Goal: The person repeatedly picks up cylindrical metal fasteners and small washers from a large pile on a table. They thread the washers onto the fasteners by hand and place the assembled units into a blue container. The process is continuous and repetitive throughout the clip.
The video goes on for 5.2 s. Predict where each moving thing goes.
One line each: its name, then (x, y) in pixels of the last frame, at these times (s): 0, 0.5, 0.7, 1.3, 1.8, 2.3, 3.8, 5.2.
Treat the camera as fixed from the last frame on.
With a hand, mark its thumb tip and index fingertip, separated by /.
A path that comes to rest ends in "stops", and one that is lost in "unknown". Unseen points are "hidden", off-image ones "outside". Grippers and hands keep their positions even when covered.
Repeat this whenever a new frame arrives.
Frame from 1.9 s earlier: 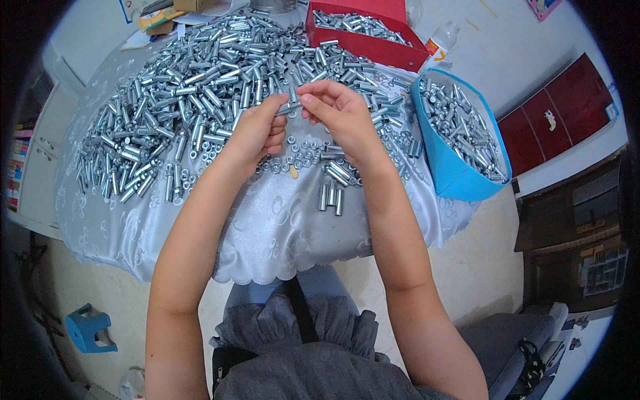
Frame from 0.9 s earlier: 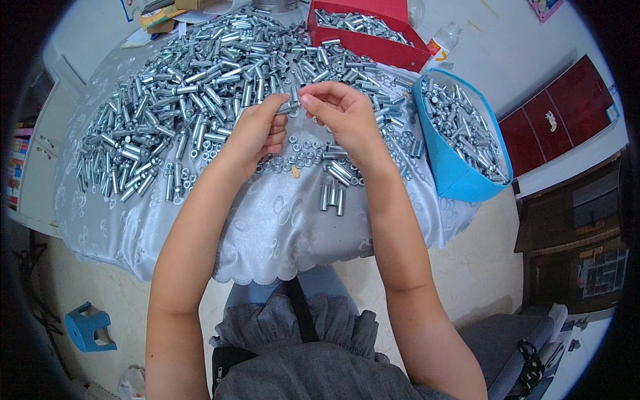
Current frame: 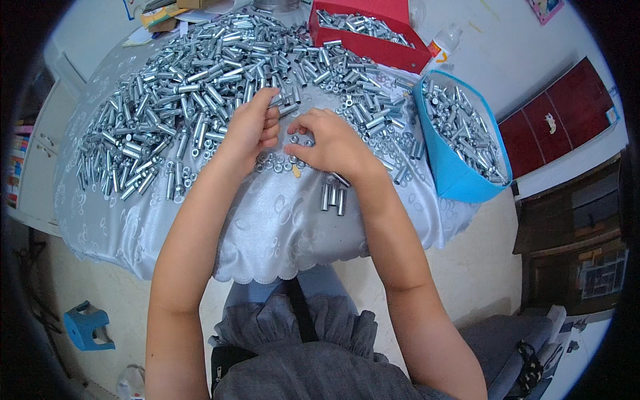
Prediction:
silver sleeve anchor bolt: (275, 101) (278, 102) (280, 104) (281, 105) (281, 104) (283, 107) (286, 112) (312, 101)
small hex nut: hidden (293, 117) (303, 96) (295, 101) (295, 100) (297, 104) (293, 110) (316, 100)
left hand: (276, 88)/(258, 116) (278, 90)/(262, 116) (281, 92)/(266, 115) (280, 95)/(269, 116) (280, 94)/(266, 116) (282, 97)/(268, 119) (286, 103)/(282, 122) (305, 102)/(298, 115)
right hand: (294, 148)/(296, 134) (297, 127)/(297, 115) (306, 101)/(305, 91) (297, 109)/(299, 85) (300, 102)/(302, 89) (303, 113)/(307, 107) (293, 120)/(308, 122) (326, 79)/(324, 118)

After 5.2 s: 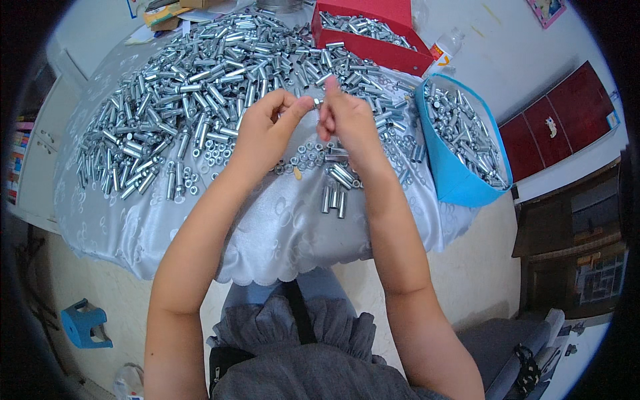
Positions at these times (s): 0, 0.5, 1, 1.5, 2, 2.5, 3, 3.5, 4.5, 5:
silver sleeve anchor bolt: (336, 158) (336, 158) (336, 158) (336, 158) (339, 160) (341, 154) (318, 110) (283, 78) (255, 65) (262, 69)
left hand: (308, 104)/(301, 117) (318, 167)/(321, 153) (321, 135)/(314, 114) (326, 164)/(331, 150) (326, 163)/(328, 155) (327, 158)/(330, 146) (300, 103)/(303, 93) (263, 77)/(273, 72) (235, 69)/(244, 66) (242, 71)/(248, 69)
right hand: (329, 81)/(327, 120) (366, 74)/(357, 93) (364, 75)/(358, 93) (344, 90)/(344, 102) (344, 106)/(348, 109) (362, 102)/(365, 105) (367, 102)/(369, 104) (356, 99)/(375, 83) (332, 119)/(360, 96) (318, 116)/(318, 91)

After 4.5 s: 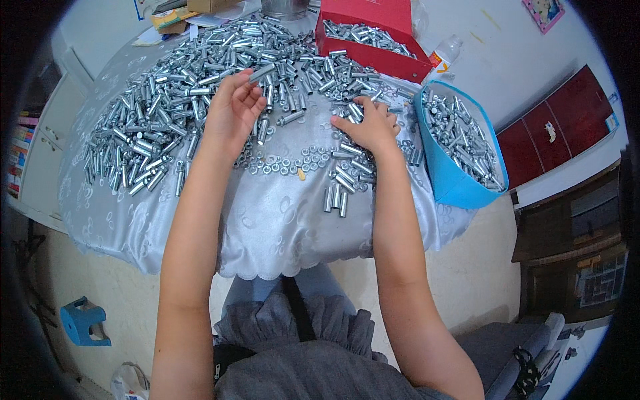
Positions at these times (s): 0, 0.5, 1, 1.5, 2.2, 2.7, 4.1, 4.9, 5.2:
silver sleeve anchor bolt: (262, 72) (268, 75) (279, 84) (283, 89) (292, 100) (294, 102) (314, 98) (299, 96) (301, 102)
left hand: (243, 75)/(252, 72) (250, 77)/(255, 75) (260, 81)/(264, 79) (264, 86)/(268, 82) (273, 90)/(277, 87) (277, 91)/(279, 88) (308, 118)/(298, 79) (305, 112)/(290, 75) (296, 99)/(284, 68)
right hand: (334, 124)/(361, 102) (320, 121)/(321, 97) (354, 117)/(343, 94) (342, 115)/(338, 102) (340, 113)/(340, 103) (340, 106)/(348, 100) (323, 90)/(325, 81) (309, 101)/(312, 89) (310, 99)/(308, 95)

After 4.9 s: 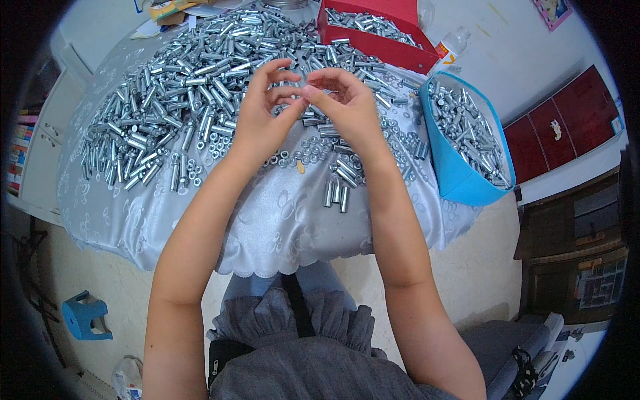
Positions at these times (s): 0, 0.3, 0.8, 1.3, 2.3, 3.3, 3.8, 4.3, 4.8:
silver sleeve anchor bolt: (298, 85) (301, 91) (293, 94) (286, 98) (283, 96) (289, 100) (285, 100) (274, 99) (275, 99)
left hand: (305, 101)/(289, 63) (295, 88)/(282, 56) (281, 82)/(283, 75) (294, 83)/(293, 107) (282, 83)/(270, 104) (297, 83)/(303, 104) (303, 88)/(300, 109) (290, 85)/(287, 103) (293, 88)/(290, 105)
right hand: (309, 90)/(312, 77) (310, 87)/(309, 84) (307, 94)/(305, 102) (308, 92)/(305, 105) (301, 96)/(302, 93) (306, 96)/(306, 93) (308, 101)/(311, 92) (340, 149)/(334, 141) (342, 150)/(336, 141)

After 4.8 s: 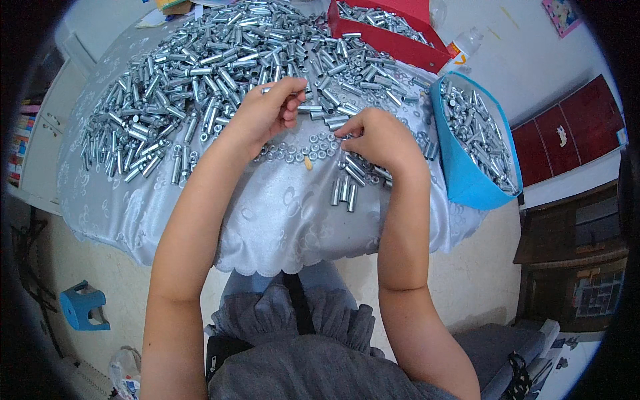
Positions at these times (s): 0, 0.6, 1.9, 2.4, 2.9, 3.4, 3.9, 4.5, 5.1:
silver sleeve anchor bolt: (283, 92) (285, 93) (293, 96) (291, 98) (282, 94) (285, 94) (296, 98) stops
small metal washer: (339, 138) (331, 122) (306, 94) (306, 100) (292, 93) (294, 94) (305, 97) stops
small hex nut: hidden hidden hidden hidden hidden (345, 134) (324, 95) (310, 95) (312, 95)
left hand: (303, 81)/(299, 98) (305, 82)/(301, 100) (302, 81)/(300, 101) (310, 85)/(308, 101) (294, 79)/(292, 95) (296, 84)/(298, 94) (302, 86)/(299, 101) (302, 85)/(298, 100) (292, 75)/(280, 106)
right hand: (351, 147)/(344, 137) (338, 126)/(341, 124) (313, 96)/(312, 93) (315, 105)/(316, 94) (343, 142)/(353, 134) (350, 140)/(353, 132) (331, 107)/(334, 93) (310, 107)/(316, 92) (315, 108)/(316, 89)

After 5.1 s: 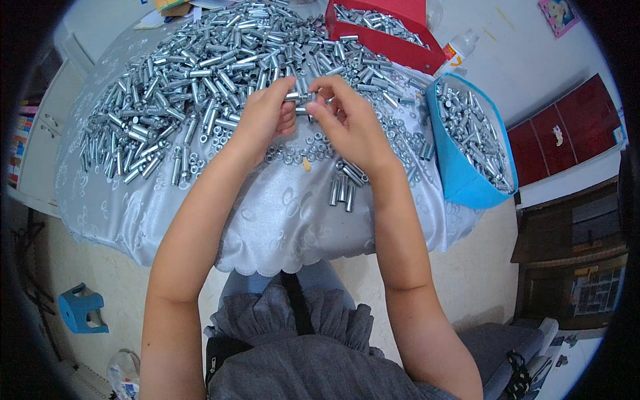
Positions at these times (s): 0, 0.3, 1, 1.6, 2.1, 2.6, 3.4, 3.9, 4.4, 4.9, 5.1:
silver sleeve anchor bolt: (293, 97) (295, 98) (297, 100) (294, 98) (295, 99) (295, 98) (296, 101) (295, 101) (299, 104) (298, 100) (337, 75)
left hand: (290, 77)/(278, 108) (294, 80)/(278, 108) (298, 83)/(279, 108) (298, 85)/(278, 108) (298, 85)/(279, 106) (298, 83)/(276, 108) (299, 85)/(275, 110) (299, 86)/(275, 110) (304, 90)/(286, 114) (309, 87)/(308, 111) (316, 97)/(312, 111)
right hand: (313, 110)/(315, 92) (316, 108)/(319, 96) (317, 115)/(320, 90) (315, 115)/(324, 105) (317, 117)/(317, 98) (316, 113)/(324, 97) (316, 115)/(320, 96) (315, 116)/(319, 96) (311, 114)/(316, 99) (319, 88)/(310, 113) (341, 74)/(337, 92)

